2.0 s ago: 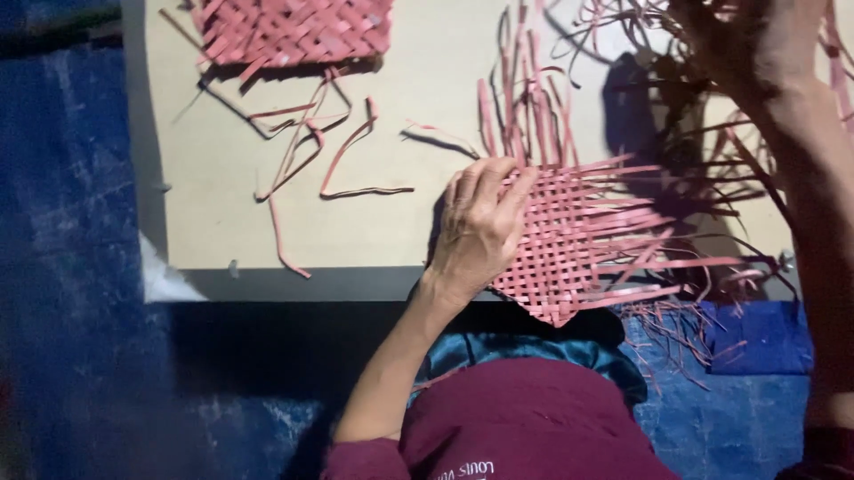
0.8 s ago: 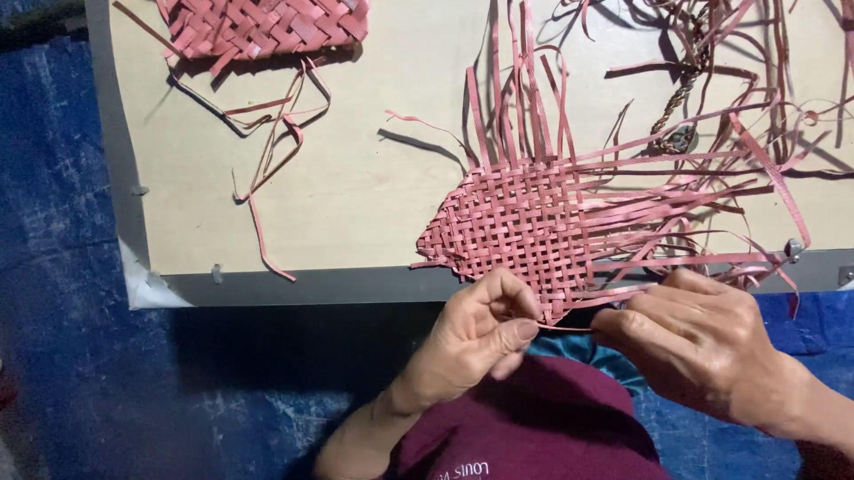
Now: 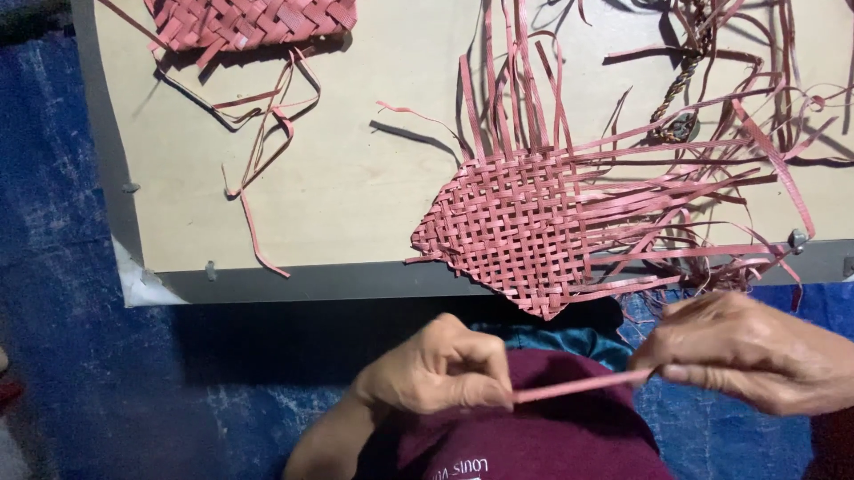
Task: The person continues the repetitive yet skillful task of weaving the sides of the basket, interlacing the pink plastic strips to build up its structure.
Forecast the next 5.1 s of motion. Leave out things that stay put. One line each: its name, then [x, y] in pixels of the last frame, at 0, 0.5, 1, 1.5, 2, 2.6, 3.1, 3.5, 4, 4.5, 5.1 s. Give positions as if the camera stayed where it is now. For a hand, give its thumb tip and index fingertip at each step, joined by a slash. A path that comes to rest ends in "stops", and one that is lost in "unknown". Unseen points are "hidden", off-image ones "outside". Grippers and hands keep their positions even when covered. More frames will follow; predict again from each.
long pink plastic strip: [614, 380] [583, 227] [608, 261] [672, 248] [652, 216] [719, 189] [729, 102] [691, 153] [695, 163] [696, 167] [697, 152]
left hand: [507, 394]/[499, 398] [443, 276]/[428, 302] [504, 319]/[487, 333] [477, 286]/[473, 300] [489, 293]/[513, 288] [468, 244]/[445, 134] [521, 157]/[522, 105] [508, 161]/[528, 143] [497, 167]/[529, 140] stops
right hand: [667, 372]/[631, 380] [762, 283]/[705, 274] [643, 238]/[603, 220] [763, 195]/[745, 161] [695, 180]/[684, 184] [717, 169]/[718, 170] [595, 157]/[612, 148] [557, 156]/[561, 155] [561, 145]/[563, 142] [549, 148]/[547, 144] [552, 148]/[549, 140]

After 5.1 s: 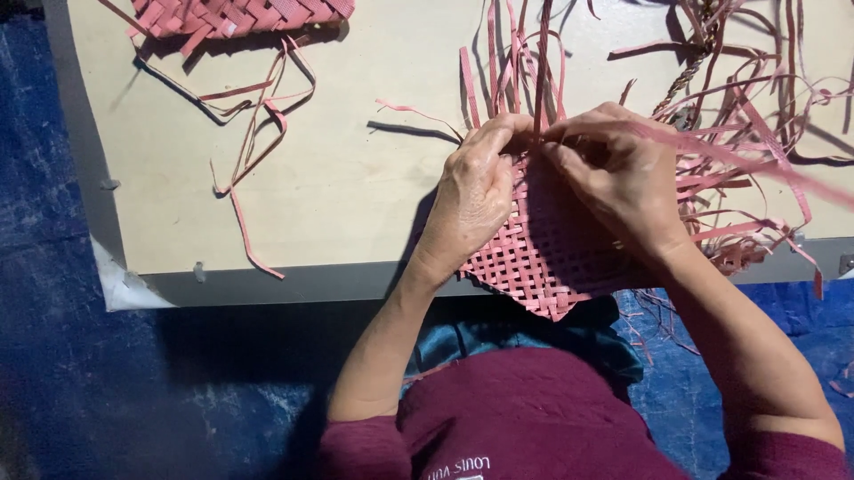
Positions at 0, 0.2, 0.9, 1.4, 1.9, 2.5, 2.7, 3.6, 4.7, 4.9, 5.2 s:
long pink plastic strip: [701, 147] [688, 78] [693, 73] [680, 98] [683, 127] [674, 144] [675, 151] [690, 73] [681, 73] [690, 73] [689, 76]
left hand: [496, 159]/[534, 129] [496, 160]/[534, 132] [479, 149]/[479, 87] [484, 155]/[512, 141] [483, 159]/[509, 118] [499, 153]/[530, 98] [506, 147]/[532, 95] [540, 146]/[539, 133] [529, 144]/[538, 136] [506, 162]/[532, 140] [501, 162]/[532, 137]
right hand: [552, 141]/[550, 132] [559, 135]/[562, 137] [548, 141]/[553, 144] [548, 137]/[550, 136] [540, 138]/[541, 137] [546, 151]/[538, 145] [542, 151]/[538, 146] [579, 95]/[579, 91] [561, 75]/[562, 48] [588, 44]/[586, 11] [616, 42]/[598, 24]

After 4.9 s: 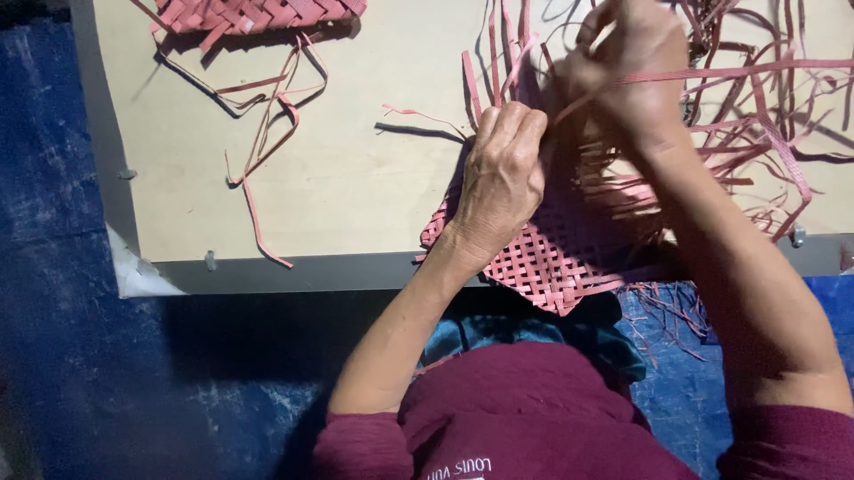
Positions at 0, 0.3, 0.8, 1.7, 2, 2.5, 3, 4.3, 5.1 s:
partly woven pink basket panel with loose ends: [526, 216] [526, 215] [524, 218] [533, 218] [537, 219] [547, 223] [541, 218] [549, 222] [544, 227]
long pink plastic strip: [694, 73] [693, 77] [692, 73] [666, 76] [659, 79] hidden hidden hidden hidden
left hand: [512, 160]/[539, 139] [507, 161]/[538, 136] [518, 146]/[539, 138] [552, 145]/[548, 135] [549, 140]/[551, 133] [548, 153]/[547, 152] [549, 147]/[553, 143] [552, 162]/[555, 149] [541, 165]/[587, 129]
right hand: [594, 47]/[592, 15] [621, 44]/[604, 26] [577, 62]/[564, 43] [595, 217]/[601, 216] [595, 225]/[596, 232] [584, 114]/[581, 100] [604, 119]/[604, 108] [591, 125]/[586, 137] [593, 121]/[586, 126]

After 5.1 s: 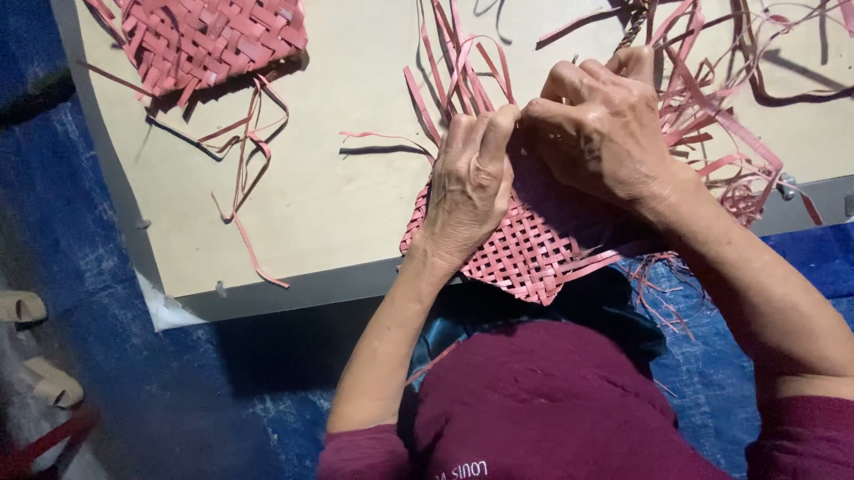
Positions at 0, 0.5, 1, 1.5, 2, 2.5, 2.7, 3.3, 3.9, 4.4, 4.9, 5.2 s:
partly woven pink basket panel with loose ends: [504, 211] [501, 213] [501, 217] [500, 218] [498, 220] stops
left hand: [490, 151]/[518, 109] [499, 147]/[524, 115] [497, 156]/[525, 117] [500, 152]/[519, 115] [496, 159]/[522, 111] [493, 159]/[527, 114] [492, 160]/[522, 118] [490, 153]/[509, 99] [495, 151]/[514, 100] [498, 147]/[513, 99] [487, 158]/[504, 95] [472, 156]/[476, 87]
right hand: [536, 98]/[533, 104] [570, 121]/[545, 113] [548, 189]/[520, 143] [548, 185]/[515, 153] [557, 181]/[528, 156] [581, 221]/[550, 193] [576, 224]/[543, 193] [565, 152]/[542, 123] [538, 150]/[515, 144] [533, 154]/[507, 132] [530, 157]/[504, 140] [536, 161]/[497, 142]

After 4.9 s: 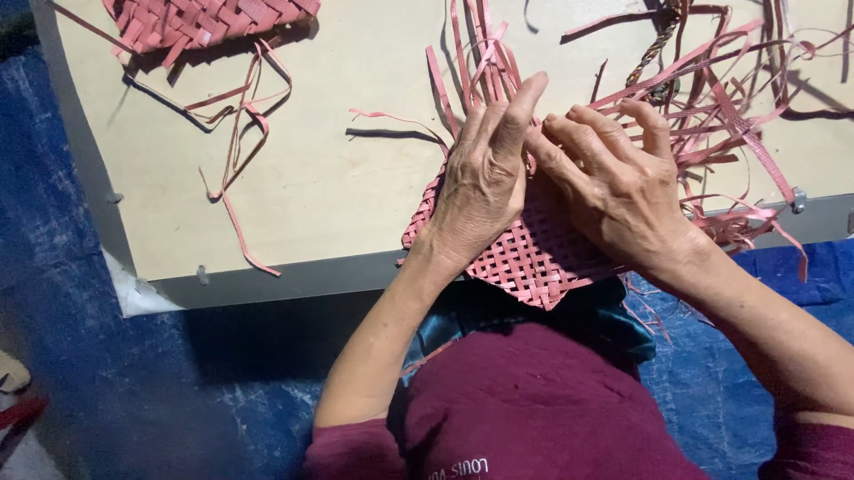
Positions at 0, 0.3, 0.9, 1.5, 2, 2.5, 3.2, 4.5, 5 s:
left hand: [503, 149]/[535, 82] [486, 146]/[505, 71] [406, 87]/[412, 87] [446, 150]/[446, 142] [469, 154]/[441, 155] [451, 153]/[451, 148] [449, 151]/[440, 167] [441, 177]/[451, 187] [452, 196]/[448, 164]
right hand: [553, 151]/[527, 131] [558, 156]/[519, 132] [560, 154]/[523, 131] [556, 154]/[517, 133] [556, 153]/[519, 133] [551, 146]/[518, 136] [537, 157]/[508, 125] [504, 151]/[489, 153] [507, 143]/[491, 150]

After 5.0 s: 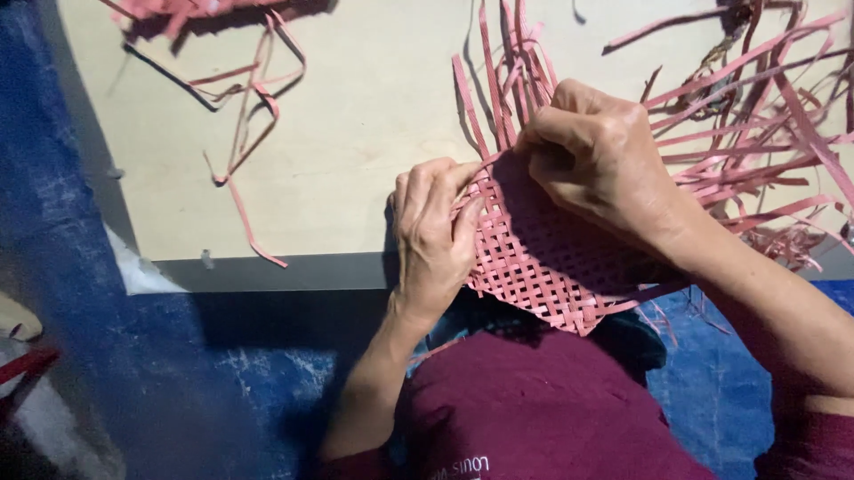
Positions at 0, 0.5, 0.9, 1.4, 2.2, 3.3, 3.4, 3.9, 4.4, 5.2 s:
left hand: [481, 199]/[480, 166] [477, 187]/[481, 194] [500, 176]/[479, 131] [494, 168]/[490, 155] [504, 174]/[498, 172] [506, 180]/[503, 147] [505, 175]/[497, 158] [508, 172]/[497, 171] [512, 153]/[496, 164] [501, 173]/[525, 150]
right hand: [548, 146]/[530, 153] [544, 160]/[532, 153] [576, 99]/[547, 93] [530, 158]/[508, 124] [536, 131]/[528, 93] [526, 146]/[538, 150] [536, 140]/[545, 142] [550, 132]/[557, 147] [550, 145]/[563, 145] [558, 142]/[566, 147]

